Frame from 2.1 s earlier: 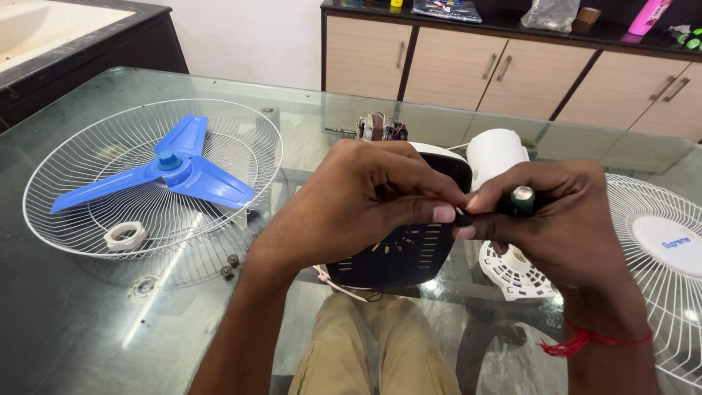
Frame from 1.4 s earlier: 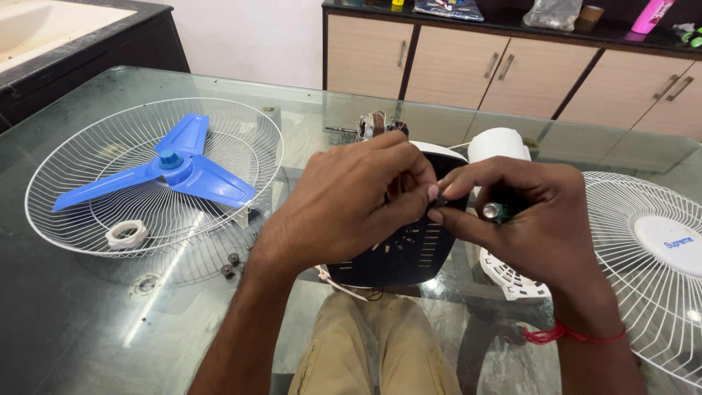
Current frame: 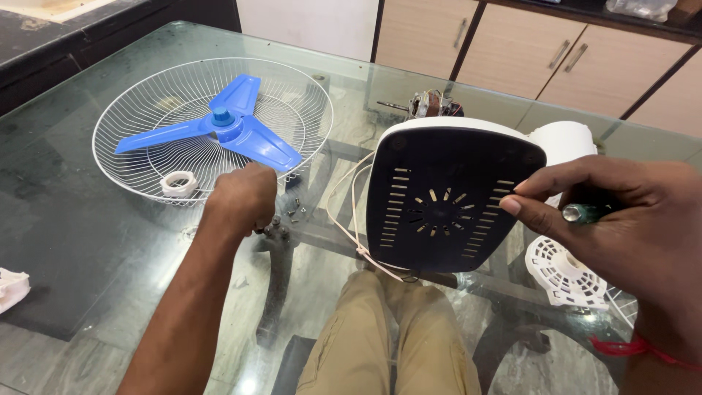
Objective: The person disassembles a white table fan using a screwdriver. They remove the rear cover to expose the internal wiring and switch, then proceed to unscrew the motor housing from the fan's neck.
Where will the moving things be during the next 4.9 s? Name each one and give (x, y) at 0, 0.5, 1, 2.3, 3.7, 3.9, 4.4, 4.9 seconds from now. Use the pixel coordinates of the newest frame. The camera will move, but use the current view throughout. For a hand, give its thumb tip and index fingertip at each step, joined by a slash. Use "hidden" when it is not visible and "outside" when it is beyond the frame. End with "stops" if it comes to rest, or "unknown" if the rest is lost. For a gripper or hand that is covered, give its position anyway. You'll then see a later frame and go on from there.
green-handled screwdriver: (581, 213) (579, 216) (572, 215) (567, 216) (563, 174) (563, 171) (562, 176) (591, 148)
white fan base with neck: (450, 124) (452, 125) (450, 121) (450, 123) (458, 123) (459, 121) (460, 120) (464, 120)
left hand: (252, 214)/(253, 211) (257, 202)/(257, 193) (253, 207)/(252, 212) (261, 231)/(251, 236) (392, 149)/(379, 141) (390, 143)/(376, 139) (393, 152)/(375, 150) (395, 153)/(380, 146)
right hand: (510, 204)/(523, 194) (509, 209)/(521, 197) (507, 210)/(518, 197) (502, 211)/(511, 198) (527, 176)/(548, 170) (527, 176)/(551, 170) (521, 181)/(546, 170) (549, 136)/(566, 135)

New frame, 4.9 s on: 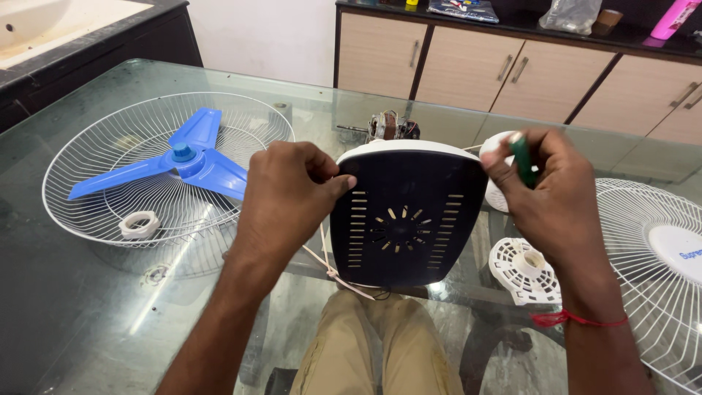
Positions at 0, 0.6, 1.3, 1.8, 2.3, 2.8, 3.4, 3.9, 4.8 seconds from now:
green-handled screwdriver: (523, 161) (551, 126) (514, 106) (487, 99) (474, 103) (515, 113) (468, 93) (440, 88) (460, 104)
black vented base cover: (404, 221) (414, 220) (413, 221) (412, 221) (411, 220) (411, 221) (412, 223) (415, 225) (416, 232)
white fan base with neck: (408, 145) (424, 147) (428, 147) (427, 148) (427, 147) (426, 149) (425, 148) (424, 147) (420, 154)
left hand: (347, 181)/(333, 175) (416, 206)/(406, 136) (404, 205)/(411, 143) (405, 204)/(407, 145) (403, 201)/(405, 141) (405, 203)/(405, 142) (406, 203)/(406, 142) (420, 212)/(404, 138) (429, 217)/(404, 148)
right hand: (486, 154)/(501, 151) (557, 115)/(545, 107) (500, 81)/(534, 43) (467, 98)/(486, 45) (454, 103)/(464, 70) (495, 100)/(547, 61) (447, 93)/(484, 41) (414, 102)/(431, 47) (444, 98)/(476, 55)

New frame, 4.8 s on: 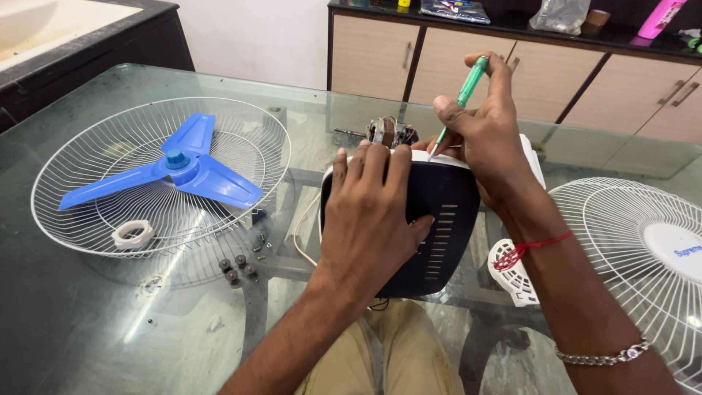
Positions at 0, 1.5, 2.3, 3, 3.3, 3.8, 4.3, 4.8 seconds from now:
green-handled screwdriver: (458, 105) (552, 198) outside outside outside (653, 199) (620, 226) (574, 197)
black vented base cover: (417, 236) (417, 239) (522, 204) (653, 169) (657, 192) (679, 199) (684, 261) (683, 260)
white fan base with neck: (419, 157) (429, 160) (390, 230) (409, 227) (412, 228) (411, 226) stops
left hand: (429, 220)/(404, 151) (398, 184)/(395, 168) (388, 150)/(374, 130) (388, 157)/(389, 147) (396, 167)/(384, 146) (399, 170)/(387, 148) (400, 166)/(385, 146) (384, 145)/(370, 145)
right hand: (443, 100)/(474, 56) (515, 211)/(506, 202) (636, 221)/(634, 222) outside/(689, 205) (700, 186)/outside (642, 211)/(670, 209) (605, 248)/(630, 237) (535, 200)/(535, 197)

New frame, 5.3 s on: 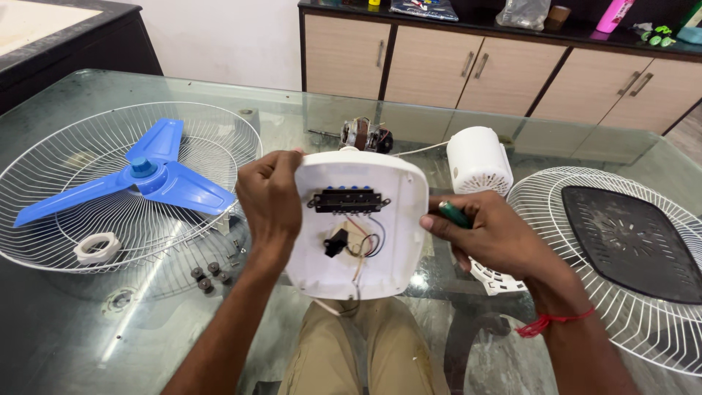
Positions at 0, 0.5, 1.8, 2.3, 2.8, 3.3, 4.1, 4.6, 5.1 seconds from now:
green-handled screwdriver: (454, 214) (420, 255) (455, 198) (483, 185) (465, 196) (484, 211) (535, 212) (531, 207) (517, 203)
white fan base with neck: (356, 225) (314, 238) (303, 245) (295, 243) (290, 238) (292, 227) (291, 238) (292, 248) (283, 242)
metal fan motor: (365, 136) (365, 136) (426, 189) (447, 286) stops
left hand: (293, 153)/(298, 189) (271, 152)/(293, 162) (468, 324)/(460, 254) (363, 242)/(356, 199) (353, 222)/(349, 212) (363, 243)/(365, 227) (374, 267)/(372, 241) (372, 283)/(374, 253) (362, 285)/(371, 257)
right hand: (422, 222)/(411, 207) (381, 271)/(381, 262) (436, 205)/(442, 199) (449, 198)/(471, 174) (432, 215)/(455, 189) (458, 237)/(477, 231) (504, 244)/(527, 231) (500, 233)/(520, 229) (493, 211)/(505, 206)

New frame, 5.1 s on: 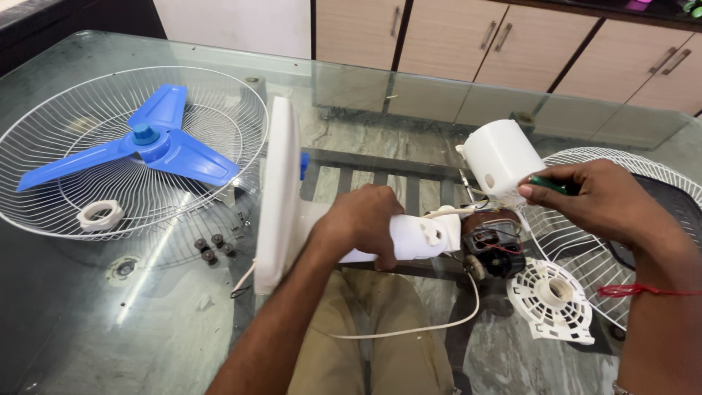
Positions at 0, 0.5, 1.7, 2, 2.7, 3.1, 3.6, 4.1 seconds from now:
green-handled screwdriver: (548, 185) (572, 235) (430, 245) (430, 240) (512, 161) (574, 161) (480, 229) (477, 253)
white fan base with neck: (298, 217) (275, 216) (251, 250) (249, 257) (250, 255) (236, 249) (241, 250) (231, 251)
left hand: (378, 264)/(388, 236) (359, 271)/(383, 236) (343, 320)/(364, 264) (383, 328)/(371, 276) (383, 319)/(391, 272) (368, 321)/(363, 281) (391, 258)/(384, 235) (364, 269)/(363, 276)
right hand: (522, 193)/(533, 188) (531, 265)/(526, 251) (411, 255)/(404, 243) (408, 253)/(402, 237) (547, 113)/(507, 136) (650, 118)/(576, 132) (476, 220)/(460, 208) (473, 242)/(464, 231)

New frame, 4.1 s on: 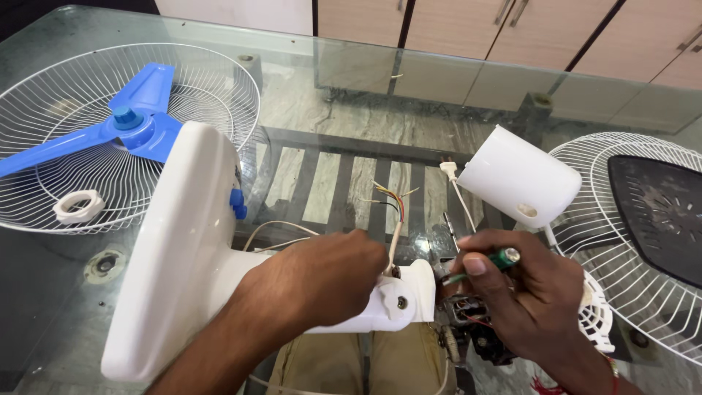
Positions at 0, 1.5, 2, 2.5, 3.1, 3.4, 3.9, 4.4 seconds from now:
green-handled screwdriver: (483, 268) (443, 290) (432, 300) (433, 308) (423, 299) stops
left hand: (354, 281)/(352, 289) (360, 338)/(359, 306) (355, 347)/(350, 303) (354, 341)/(341, 300) (348, 337)/(336, 305) (343, 342)/(338, 311) (343, 340)/(340, 310) (351, 335)/(340, 304)
right hand: (479, 256)/(469, 241) (424, 301)/(446, 264) (441, 306)/(451, 287) (488, 291)/(488, 311) (462, 277)/(473, 303) (425, 303)/(465, 339) (436, 362)/(498, 330) (506, 267)/(486, 321)

